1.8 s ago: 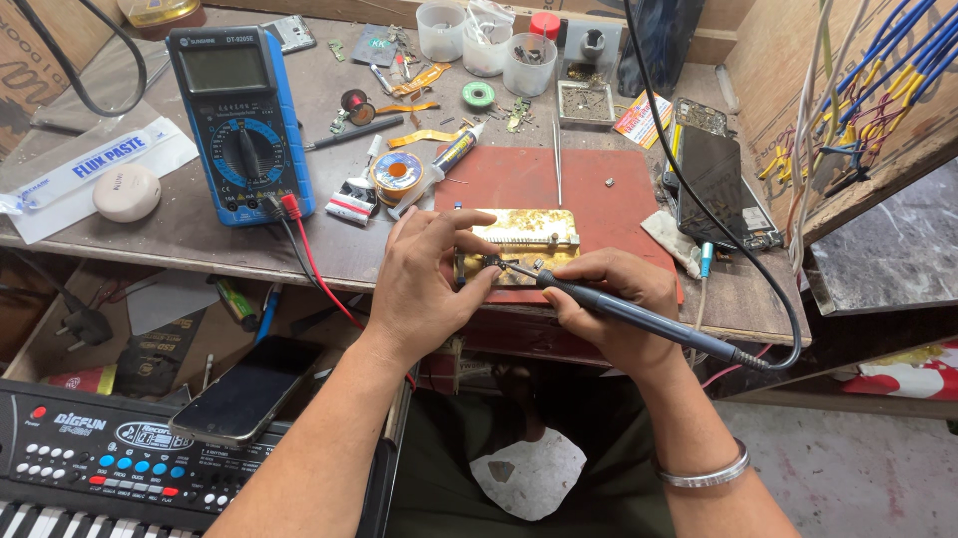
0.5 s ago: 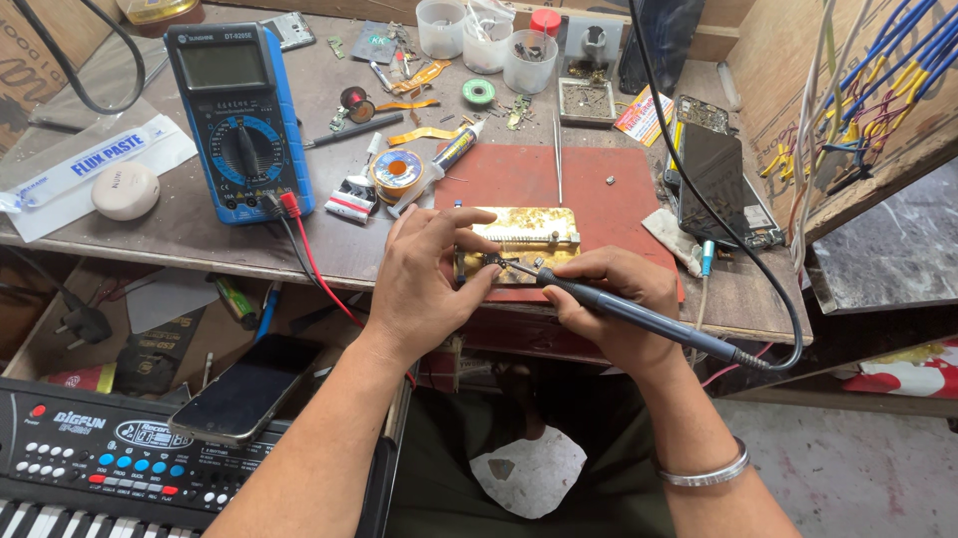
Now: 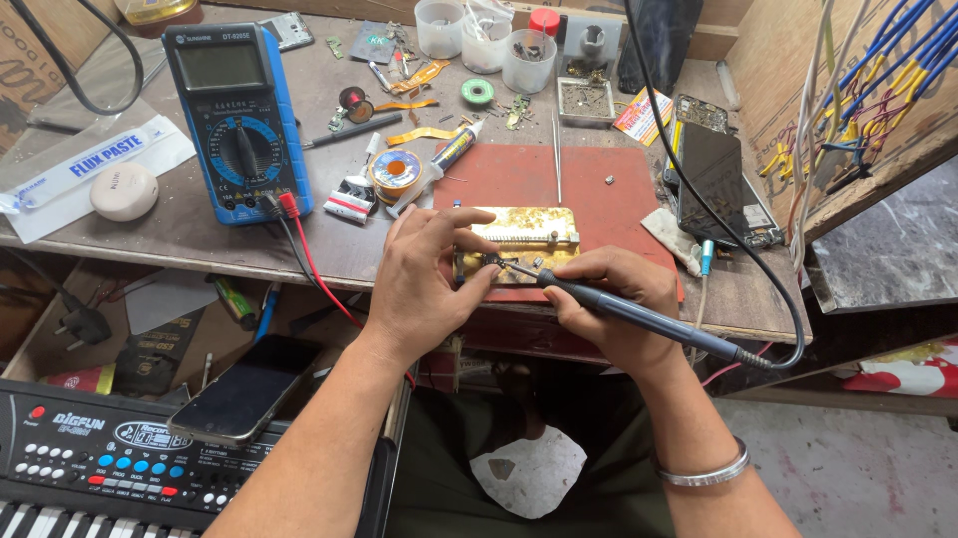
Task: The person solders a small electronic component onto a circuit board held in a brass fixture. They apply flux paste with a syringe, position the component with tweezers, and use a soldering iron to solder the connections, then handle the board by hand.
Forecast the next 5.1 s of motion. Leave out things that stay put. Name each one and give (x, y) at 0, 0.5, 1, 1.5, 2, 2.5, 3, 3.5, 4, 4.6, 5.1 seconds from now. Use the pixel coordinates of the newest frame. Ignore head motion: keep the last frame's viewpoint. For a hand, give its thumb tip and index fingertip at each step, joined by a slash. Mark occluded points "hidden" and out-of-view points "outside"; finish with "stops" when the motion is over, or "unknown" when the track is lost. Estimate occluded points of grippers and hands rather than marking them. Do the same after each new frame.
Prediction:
blue-grey soldering iron: (629, 311) (629, 311) (644, 303) (654, 301) (638, 294) stops
small black circuit board: (493, 260) (493, 260) (496, 260) (498, 263) (480, 274) (500, 274) (499, 258) (507, 246) stops
left hand: (493, 269)/(490, 216) (494, 270)/(490, 217) (495, 267)/(491, 215) (490, 271)/(489, 217) (475, 283)/(472, 260) (485, 287)/(478, 284) (485, 273)/(482, 263) (494, 263)/(489, 258) stops
right hand: (552, 292)/(561, 271) (553, 291)/(561, 273) (560, 287)/(568, 264) (568, 278)/(575, 262) (547, 280)/(557, 249) (564, 274)/(574, 249) (563, 276)/(576, 258) (563, 276)/(576, 263) stops

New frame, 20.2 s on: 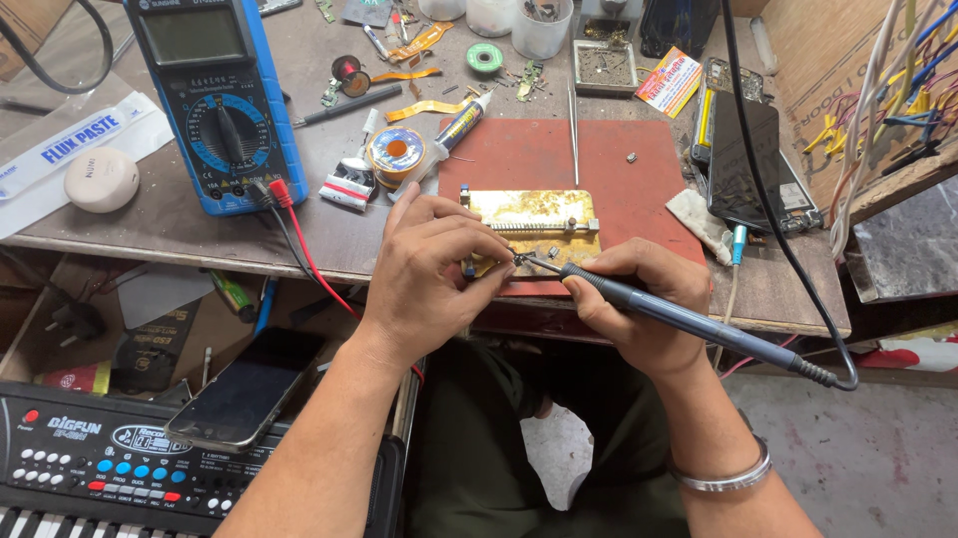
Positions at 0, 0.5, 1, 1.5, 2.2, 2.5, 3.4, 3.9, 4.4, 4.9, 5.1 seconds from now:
blue-grey soldering iron: (669, 312) (669, 312) (675, 312) (669, 311) (688, 313) (694, 285) (631, 258) stops
small black circuit board: (522, 259) (522, 259) (522, 257) (522, 256) (525, 253) (533, 238) (519, 203) stops
left hand: (505, 270)/(500, 263) (505, 269)/(501, 262) (505, 269)/(501, 263) (506, 267)/(502, 260) (510, 263)/(506, 255) (514, 245)/(512, 233) (512, 220)/(504, 207) stops
right hand: (575, 281)/(592, 269) (574, 280)/(591, 268) (581, 276)/(597, 267) (575, 281)/(592, 270) (591, 273)/(606, 263) (604, 260)/(617, 233) (588, 263)/(598, 229) stops

